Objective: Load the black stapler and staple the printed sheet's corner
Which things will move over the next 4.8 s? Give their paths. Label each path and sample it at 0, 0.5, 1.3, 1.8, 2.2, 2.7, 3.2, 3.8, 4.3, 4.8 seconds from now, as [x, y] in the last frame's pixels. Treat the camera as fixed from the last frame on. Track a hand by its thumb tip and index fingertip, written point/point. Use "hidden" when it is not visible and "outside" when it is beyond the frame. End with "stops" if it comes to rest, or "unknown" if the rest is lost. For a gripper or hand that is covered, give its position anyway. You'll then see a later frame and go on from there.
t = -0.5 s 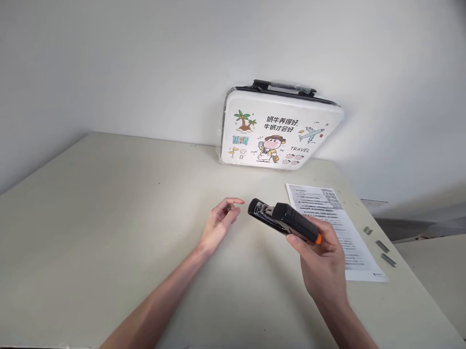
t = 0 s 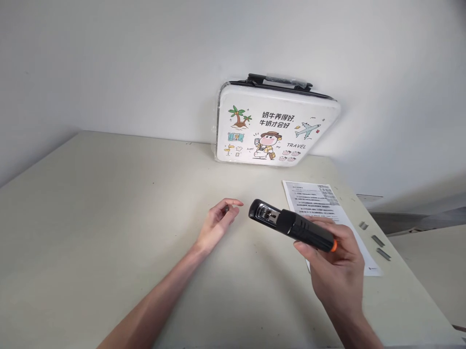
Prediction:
black stapler: [293, 225] [312, 249] [315, 217] [245, 180] [216, 176] [216, 171] stops
staple strip: hidden hidden hidden [217, 208] [214, 208] [224, 209] [357, 232] [381, 232] stops
left hand: [238, 207]/[243, 208] [238, 204]/[243, 209] [236, 201]/[240, 209] [210, 192]/[221, 193] [209, 194]/[218, 192] [215, 195]/[232, 193] [226, 195]/[238, 194] [229, 196]/[238, 194] [236, 201]/[236, 198] [237, 201]/[234, 197]
right hand: [296, 242]/[312, 230] [312, 259]/[339, 254] [315, 229]/[302, 219] [248, 184]/[253, 178] [217, 180]/[222, 174] [223, 214]/[224, 211] [364, 238]/[362, 238] [371, 252]/[364, 248] [349, 258]/[339, 264] [351, 258]/[341, 264]

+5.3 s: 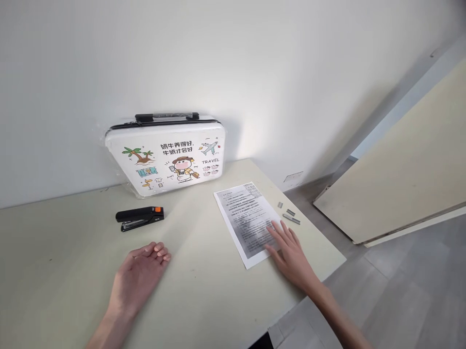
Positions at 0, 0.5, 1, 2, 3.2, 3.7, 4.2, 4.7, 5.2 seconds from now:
printed sheet: [250, 222] [196, 293] [163, 321] [150, 327] [150, 327] [150, 327] [150, 327] [150, 327] [155, 319]
bunch of staple strips: [289, 213] [289, 213] [289, 213] [217, 210] [177, 225] stops
left hand: [149, 253]/[142, 255] [179, 264]/[175, 261] [153, 299]/[162, 277] [144, 302]/[155, 287] [142, 303]/[152, 288] [123, 296]/[132, 281] [78, 283]/[94, 284] [120, 289]/[122, 281] [129, 298]/[126, 284]
right hand: [268, 247]/[266, 227] [225, 335]/[215, 305] [288, 261]/[290, 248] [209, 212]/[209, 207] [179, 212]/[175, 213] [192, 224]/[192, 222] [191, 226]/[189, 228] [191, 230]/[189, 232] [189, 231]/[189, 233]

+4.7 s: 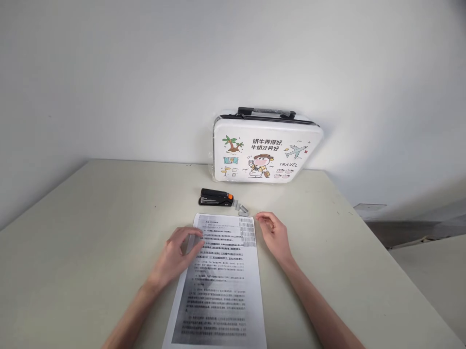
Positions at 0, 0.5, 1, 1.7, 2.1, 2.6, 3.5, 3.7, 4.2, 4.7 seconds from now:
black stapler: [216, 198] [216, 198] [216, 200] [294, 268] [320, 289] [321, 284] [317, 284] stops
printed sheet: [219, 279] [223, 280] [226, 275] [226, 275] [226, 275] [226, 275] [215, 275] [204, 273] stops
left hand: [203, 242]/[202, 237] [207, 252]/[205, 241] [184, 238]/[167, 253] [189, 239]/[171, 254] [255, 287]/[239, 303] [290, 289]/[286, 276] [235, 287]/[241, 258] [222, 284]/[229, 256] [259, 292]/[270, 276] [253, 214]/[256, 207]
right hand: [261, 218]/[257, 219] [260, 218]/[257, 220] [222, 205]/[218, 194] [294, 272]/[284, 260] [321, 296]/[309, 273] [347, 282]/[331, 266] [322, 292]/[321, 269] stops

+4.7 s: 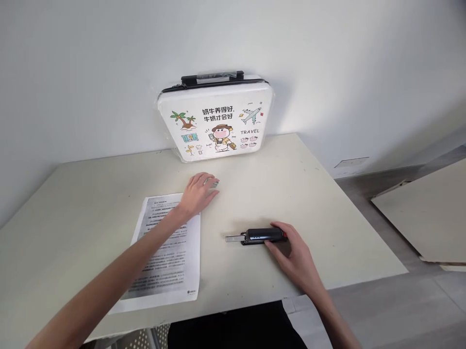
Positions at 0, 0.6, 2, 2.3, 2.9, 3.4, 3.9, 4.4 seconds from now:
bunch of staple strips: [211, 182] [197, 181] [193, 184] stops
left hand: [216, 190]/[219, 183] [200, 182]/[201, 184] [230, 242]/[235, 239] [231, 239]/[234, 236] [237, 240]/[239, 237] [232, 247]/[235, 246] [249, 243]/[240, 235] [205, 214]/[204, 209]

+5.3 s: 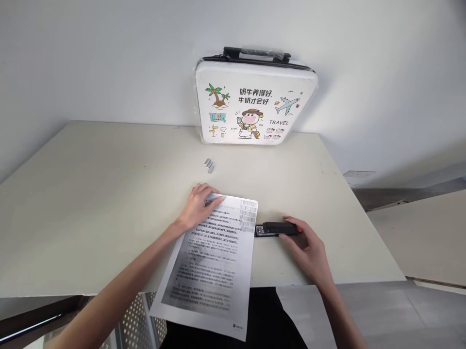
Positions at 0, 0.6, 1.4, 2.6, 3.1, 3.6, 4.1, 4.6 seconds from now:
black stapler: [278, 229] [281, 229] [271, 229] [285, 230] [273, 230] [306, 232] [331, 228] [335, 232]
printed sheet: [213, 261] [230, 270] [234, 269] [234, 267] [224, 266] [220, 256] [282, 213] [318, 198]
left hand: [222, 198]/[220, 198] [242, 232]/[245, 220] [259, 270]/[267, 241] [259, 271]/[270, 239] [245, 263]/[254, 236] [193, 271]/[204, 241] [263, 227]/[267, 199] [306, 210]/[302, 188]
right hand: [284, 235]/[286, 222] [290, 233]/[287, 217] [264, 209]/[254, 201] [257, 215]/[251, 202] [270, 229]/[263, 214] [306, 238]/[311, 231] [332, 234]/[339, 231] [336, 238]/[343, 235]

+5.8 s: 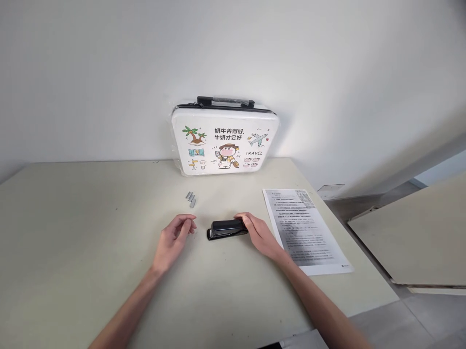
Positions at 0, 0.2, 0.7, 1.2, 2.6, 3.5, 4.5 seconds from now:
black stapler: [228, 229] [229, 229] [228, 230] [229, 229] [230, 230] [205, 217] [179, 219]
staple strip: hidden hidden hidden [197, 225] hidden [156, 231] [195, 245]
left hand: [192, 220]/[195, 222] [188, 219]/[192, 220] [181, 217]/[185, 218] [185, 214]/[198, 215] [211, 247]/[217, 226] [159, 223]/[163, 216] [191, 228]/[208, 230]
right hand: [244, 219]/[234, 221] [245, 217]/[235, 219] [245, 218]/[235, 217] [237, 233]/[234, 227] [245, 236]/[234, 233] [204, 225]/[212, 216] [194, 251]/[192, 242]

